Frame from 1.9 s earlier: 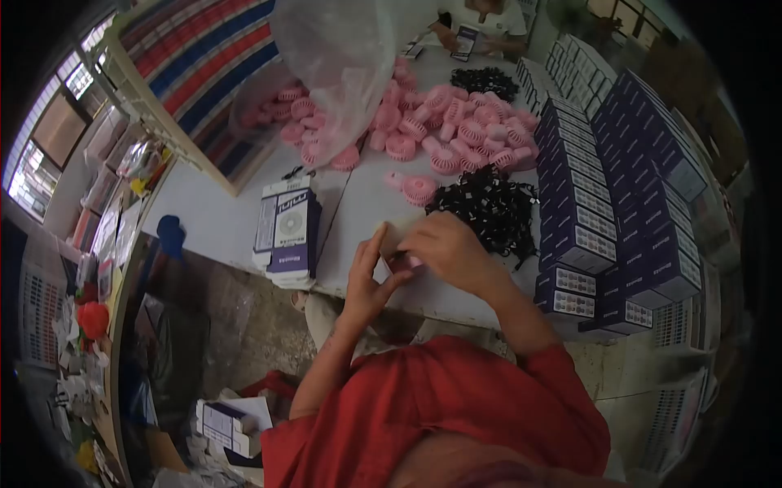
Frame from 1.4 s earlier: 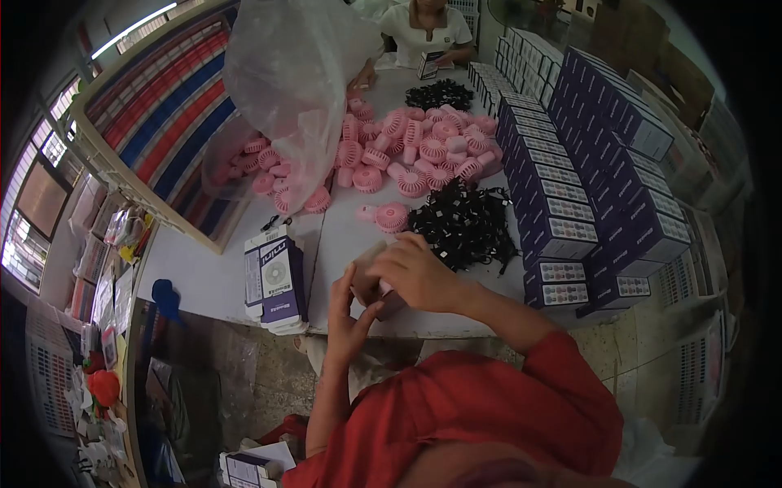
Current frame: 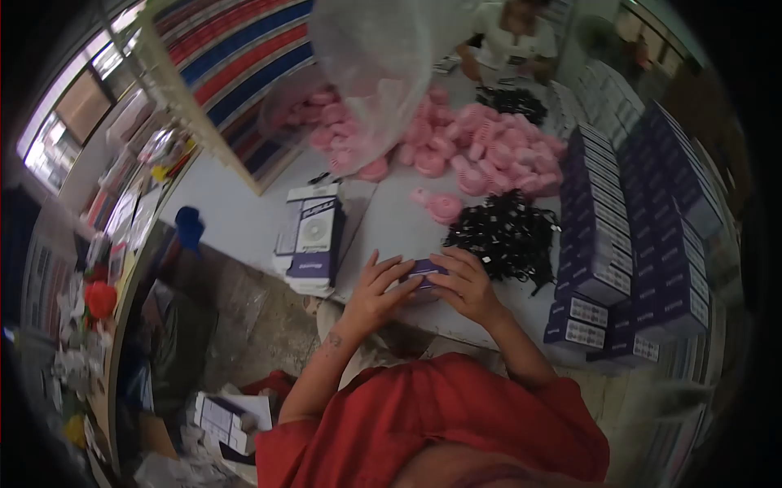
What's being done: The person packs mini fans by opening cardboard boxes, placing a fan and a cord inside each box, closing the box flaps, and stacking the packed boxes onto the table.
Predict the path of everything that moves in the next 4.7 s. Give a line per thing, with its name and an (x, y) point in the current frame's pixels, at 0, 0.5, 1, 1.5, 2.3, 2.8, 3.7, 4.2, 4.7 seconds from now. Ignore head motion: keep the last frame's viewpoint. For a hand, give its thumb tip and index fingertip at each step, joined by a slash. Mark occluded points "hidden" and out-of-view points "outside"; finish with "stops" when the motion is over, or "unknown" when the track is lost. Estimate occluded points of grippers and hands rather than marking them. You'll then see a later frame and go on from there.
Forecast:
purple and white fan box: (424, 276) (445, 264) (442, 265) (440, 299) (599, 303) stops
purple and white fan box: (314, 235) (314, 235) (314, 235) (314, 235) (315, 234) (315, 220) (431, 266) (419, 275) (427, 275)
left hand: (406, 292)/(414, 273) (423, 282)/(419, 270) (432, 287)/(415, 261) (439, 302)/(441, 277) (321, 233)/(291, 210) (330, 232)/(286, 208) (428, 278)/(410, 245) (407, 265)/(400, 232) (422, 288)/(407, 248)
right hand: (437, 293)/(433, 281) (438, 279)/(435, 271) (443, 278)/(433, 264) (452, 319)/(465, 269) (522, 310)/(522, 290) (461, 322)/(455, 314) (437, 262)/(443, 240) (437, 261)/(433, 252) (437, 264)/(429, 258)

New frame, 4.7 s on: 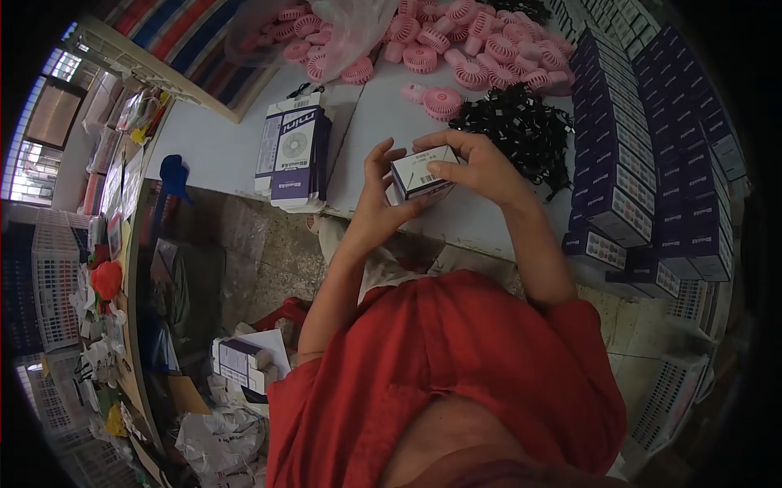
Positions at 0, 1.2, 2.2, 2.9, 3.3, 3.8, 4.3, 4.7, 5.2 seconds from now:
purple and white fan box: (424, 174) (366, 182) (434, 193) (402, 172) (401, 167) (414, 170) (412, 184) (413, 181) (416, 173)
pink mini fan: (437, 101) (412, 98) (438, 190) (419, 186) (416, 185) (412, 185) hidden hidden hidden
left hand: (419, 190)/(397, 145) (344, 169)/(324, 147) (436, 214)/(422, 173) (421, 201)/(391, 151) (419, 198)/(389, 149) (389, 178)/(385, 144) (411, 193)/(403, 171) (410, 206)/(406, 186) (412, 186)/(406, 172)
right hand: (435, 161)/(425, 154) (412, 112)/(403, 80) (436, 143)/(427, 129) (424, 179)/(413, 174) (434, 183)/(414, 178) (426, 164)/(415, 146) (425, 185)/(420, 164) (433, 186)/(424, 177) (423, 183)/(423, 172)

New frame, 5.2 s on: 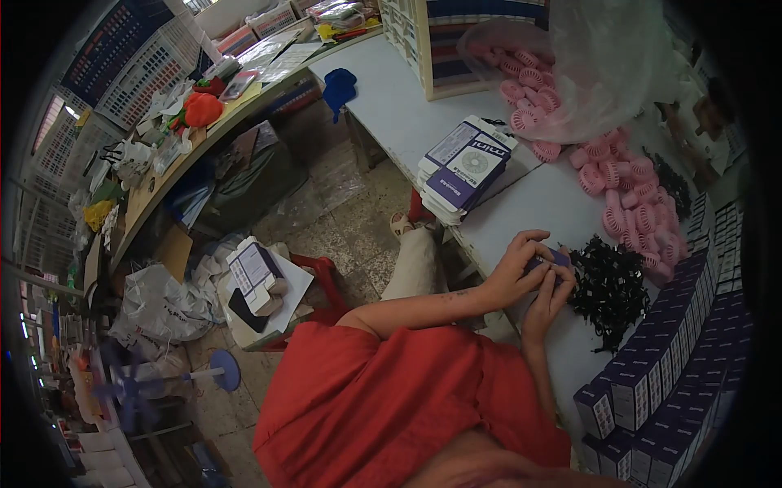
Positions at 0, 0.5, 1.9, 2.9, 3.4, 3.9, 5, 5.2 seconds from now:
purple and white fan box: (551, 264) (545, 267) (628, 425) (628, 414) stops
purple and white fan box: (469, 170) (469, 170) (469, 170) (469, 170) (474, 169) (575, 230) (562, 264) (558, 272)
left hand: (543, 270)/(547, 258) (549, 282)/(552, 251) (587, 376)/(621, 336) (600, 311)/(629, 274) (489, 183)/(458, 127) (553, 248)/(558, 211) (556, 250)/(560, 204) (556, 257)/(573, 243)
right hand: (548, 274)/(552, 266) (558, 282)/(562, 255) (591, 423)/(620, 432) (574, 386)/(596, 388) (559, 322)/(565, 308) (586, 264)/(617, 240) (580, 267)/(597, 242) (578, 268)/(578, 248)

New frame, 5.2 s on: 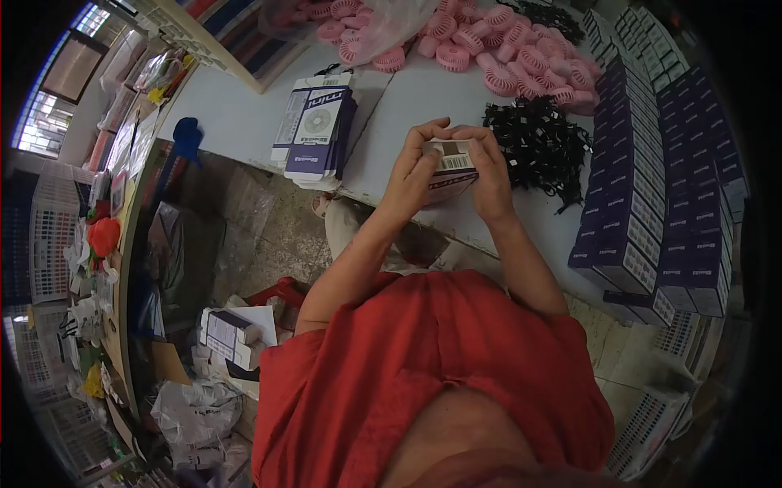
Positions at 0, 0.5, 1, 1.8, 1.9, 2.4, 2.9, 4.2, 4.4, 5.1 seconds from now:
purple and white fan box: (450, 168) (455, 168) (428, 147) (400, 158) (411, 155) (440, 163) (442, 177) (430, 162) (436, 167) (431, 163)
pink mini fan: hidden hidden hidden (498, 39) (509, 44) (446, 154) (448, 185) (435, 167) hidden hidden
left hand: (436, 156)/(447, 130) (444, 201)/(439, 154) (387, 143)/(360, 107) (380, 138)/(367, 117) (404, 139)/(387, 112) (445, 175)/(414, 119) (447, 206)/(427, 159) (421, 159)/(403, 127) (430, 171)/(426, 149) (432, 185)/(432, 170)
right hand: (469, 150)/(457, 132) (465, 150)/(453, 138) (455, 145)/(441, 114) (518, 38)/(494, 33) (534, 28)/(504, 14) (465, 129)/(446, 89) (484, 158)/(479, 145) (449, 157)/(443, 137) (448, 165)/(448, 149) (444, 181)/(447, 168)

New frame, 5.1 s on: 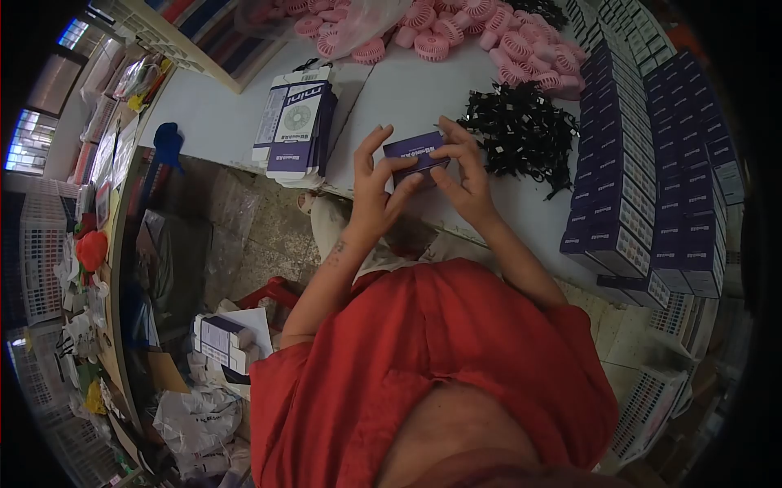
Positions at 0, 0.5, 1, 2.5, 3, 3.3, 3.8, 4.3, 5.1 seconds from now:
purple and white fan box: (415, 155) (420, 157) (466, 169) (729, 201) stops
purple and white fan box: (295, 126) (295, 126) (295, 126) (295, 126) (300, 109) (290, 85) (437, 127) (434, 161) (442, 170)
left hand: (417, 177)/(417, 162) (424, 170)/(404, 138) (430, 191)/(416, 135) (379, 115)/(365, 85) (316, 122)/(269, 99) (308, 114)/(253, 84) (423, 155)/(416, 130) (408, 151)/(403, 131) (427, 168)/(428, 121)
right hand: (430, 173)/(432, 159) (431, 166)/(429, 141) (482, 197)/(485, 138) (686, 168)/(698, 153) (526, 201)/(516, 163) (486, 188)/(472, 145) (457, 122)/(467, 89) (454, 150)/(462, 131) (460, 161)/(448, 132)

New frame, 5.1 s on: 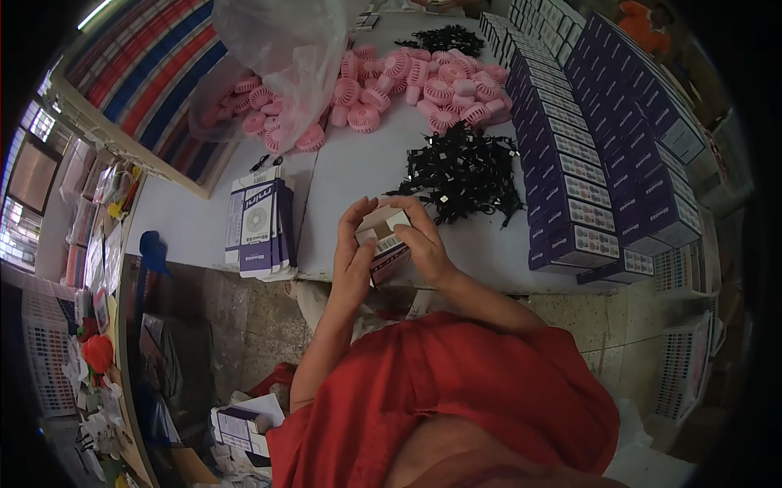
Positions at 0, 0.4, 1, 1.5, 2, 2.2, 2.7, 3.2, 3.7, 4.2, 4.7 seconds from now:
purple and white fan box: (386, 240) (386, 245) (368, 226) (370, 255) (361, 250) (360, 250) (366, 254) (375, 255) (376, 258) (376, 231) (385, 253)
pink mini fan: (310, 138) (310, 138) (310, 138) (310, 138) (310, 138) (310, 138) (310, 138) (310, 138) (362, 178) (419, 153) (370, 227)
large clear plastic bag: (276, 67) (276, 67) (276, 67) (276, 67) (224, 95) (229, 95) (257, 113) stops
left hand: (373, 243)/(365, 200) (387, 269)/(366, 221) (345, 237)/(316, 205) (356, 247)/(338, 228) (357, 249)/(338, 229) (357, 249)/(338, 230) (351, 245)/(338, 231) (346, 241)/(342, 235) (341, 237)/(340, 232) (374, 230)/(354, 195) (373, 261)/(344, 216)
right hand: (400, 228)/(383, 205) (391, 228)/(379, 220) (384, 217)/(372, 182) (334, 157)/(331, 147) (260, 124)/(253, 112) (274, 146)/(273, 137) (347, 135)/(349, 126) (339, 141)/(335, 133) (341, 185)/(329, 161) (466, 133)/(456, 98) (394, 237)/(361, 209)

